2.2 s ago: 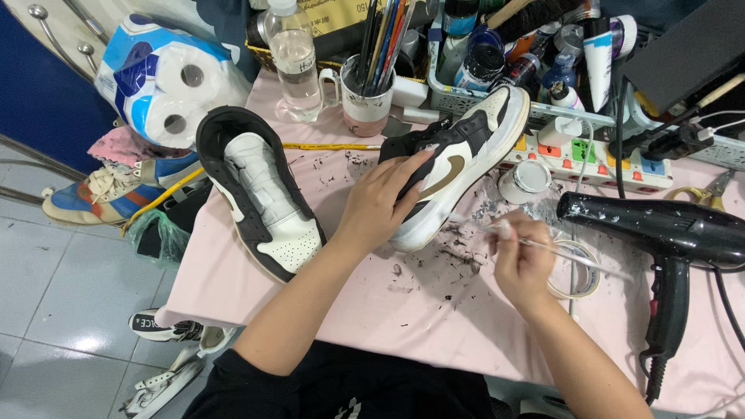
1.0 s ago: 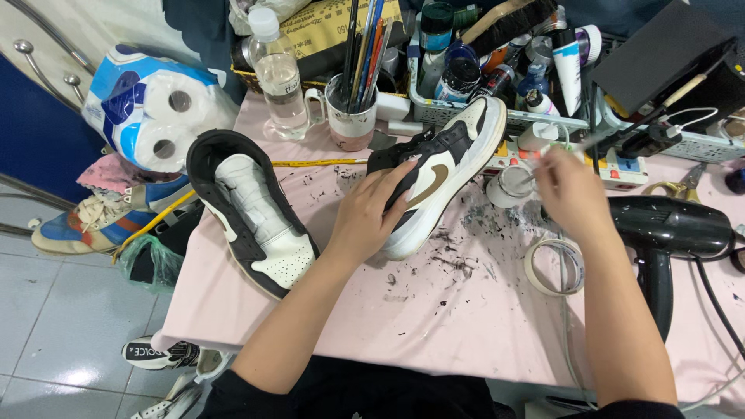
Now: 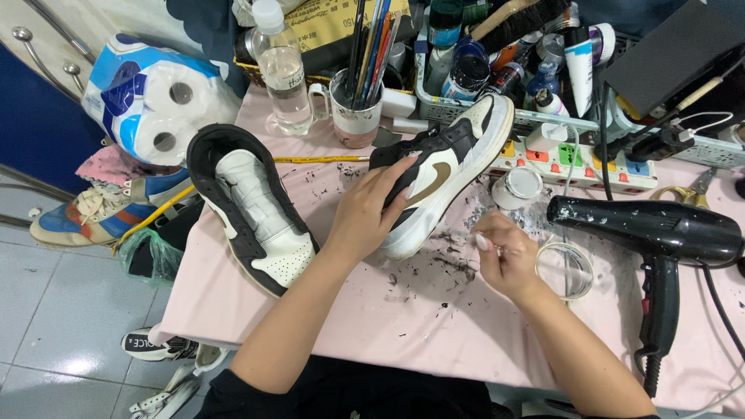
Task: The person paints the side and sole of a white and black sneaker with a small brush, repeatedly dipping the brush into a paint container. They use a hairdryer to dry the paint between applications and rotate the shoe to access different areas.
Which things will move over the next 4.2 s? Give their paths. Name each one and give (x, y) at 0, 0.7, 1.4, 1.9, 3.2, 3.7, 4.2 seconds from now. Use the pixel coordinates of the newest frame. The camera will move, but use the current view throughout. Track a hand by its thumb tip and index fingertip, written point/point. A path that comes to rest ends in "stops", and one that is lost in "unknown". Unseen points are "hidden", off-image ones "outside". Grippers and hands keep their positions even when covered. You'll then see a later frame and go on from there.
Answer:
thin silver paintbrush: (512, 250) (497, 265) (468, 286) (490, 290) (536, 219) (509, 235) (503, 273)
right hand: (481, 235)/(491, 243) (469, 246)/(476, 251) (451, 264)/(459, 269) (465, 251)/(470, 267) (518, 194)/(524, 201) (485, 226)/(490, 234) (473, 236)/(483, 245)

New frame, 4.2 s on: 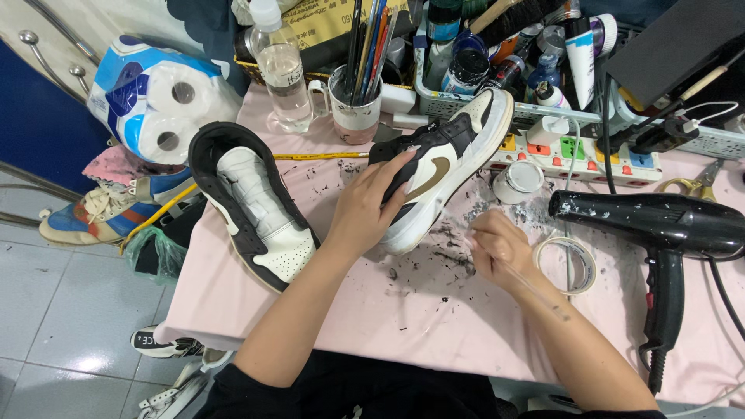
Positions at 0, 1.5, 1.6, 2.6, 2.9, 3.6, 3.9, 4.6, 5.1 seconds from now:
thin silver paintbrush: (503, 267) (459, 279) (483, 253) (547, 207) (521, 232) (592, 174) (576, 170) (599, 171) (641, 159)
right hand: (473, 231)/(483, 239) (442, 263)/(449, 270) (451, 246)/(454, 253) (505, 193)/(506, 201) (501, 194)/(505, 206) (568, 165)/(572, 171) (542, 169)/(550, 174) (567, 164)/(571, 175) (615, 145)/(610, 159)

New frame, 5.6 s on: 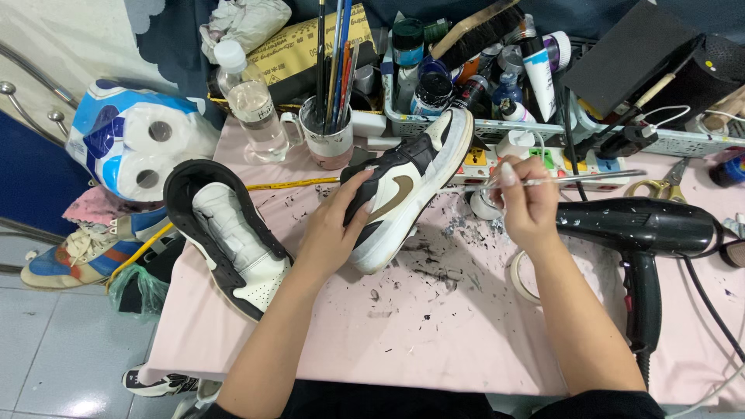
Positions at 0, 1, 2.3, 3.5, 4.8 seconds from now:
thin silver paintbrush: (545, 180) (482, 247) (486, 235) (476, 244) (524, 221)
right hand: (507, 172)/(509, 183) (460, 229)/(467, 236) (458, 224)/(461, 232) (453, 234)/(459, 242) (502, 194)/(506, 195)

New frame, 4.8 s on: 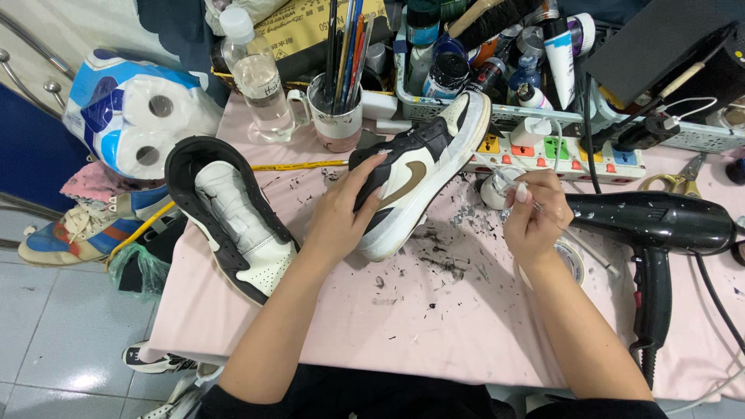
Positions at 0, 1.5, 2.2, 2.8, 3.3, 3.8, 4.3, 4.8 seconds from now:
thin silver paintbrush: (545, 215) (557, 196) (565, 182) (550, 171) (555, 174) (565, 178) (533, 211) (520, 225)
right hand: (522, 186)/(527, 187) (519, 169)/(522, 179) (525, 156)/(529, 167) (525, 147)/(531, 155) (530, 147)/(536, 161) (540, 151)/(543, 164) (508, 180)/(516, 192) (491, 195)/(501, 208)

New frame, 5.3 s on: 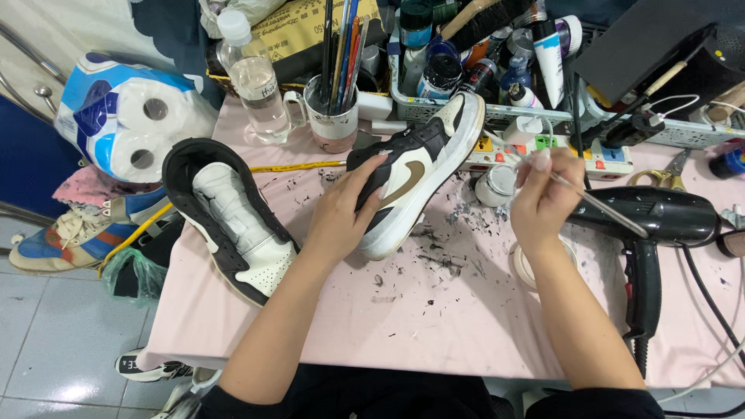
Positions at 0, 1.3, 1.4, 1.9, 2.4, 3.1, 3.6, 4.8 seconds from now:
thin silver paintbrush: (561, 182) (533, 210) (522, 214) (481, 237) (490, 241) (615, 217) (549, 165) (540, 166)
left hand: (381, 192)/(380, 156) (381, 192)/(380, 154) (380, 193)/(380, 155) (381, 192)/(379, 155) (381, 191)/(379, 154) (382, 192)/(375, 149) (385, 193)/(368, 150) (384, 190)/(372, 170)
right hand: (538, 158)/(540, 168) (507, 180)/(513, 191) (497, 185)/(504, 196) (467, 222)/(471, 234) (464, 216)/(473, 226) (569, 180)/(563, 191) (519, 166)/(529, 169) (519, 168)/(527, 173)

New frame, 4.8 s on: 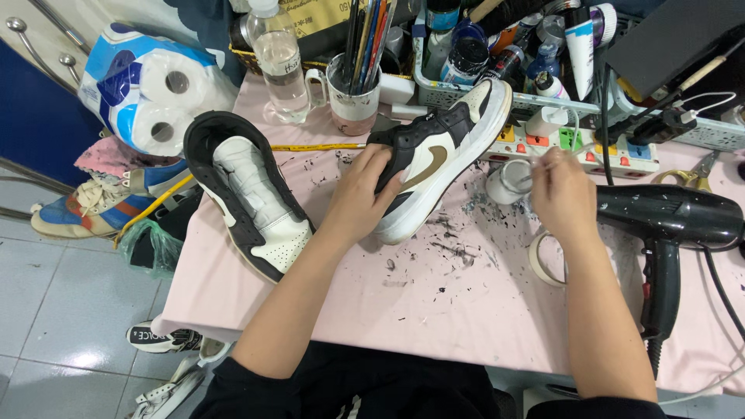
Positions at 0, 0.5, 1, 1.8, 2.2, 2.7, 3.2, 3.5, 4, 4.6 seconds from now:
thin silver paintbrush: (561, 159) (540, 205) (517, 237) (505, 257) (513, 214) (518, 211) (506, 211) (532, 205) (494, 266) (462, 262)
right hand: (539, 160)/(547, 166) (518, 192)/(516, 207) (479, 216)/(490, 224) (470, 225)/(477, 237) (488, 198)/(495, 207) (489, 199)/(492, 207) (471, 207)/(472, 218) (508, 179)/(515, 187) (454, 239)/(459, 245) (434, 242)/(437, 249)

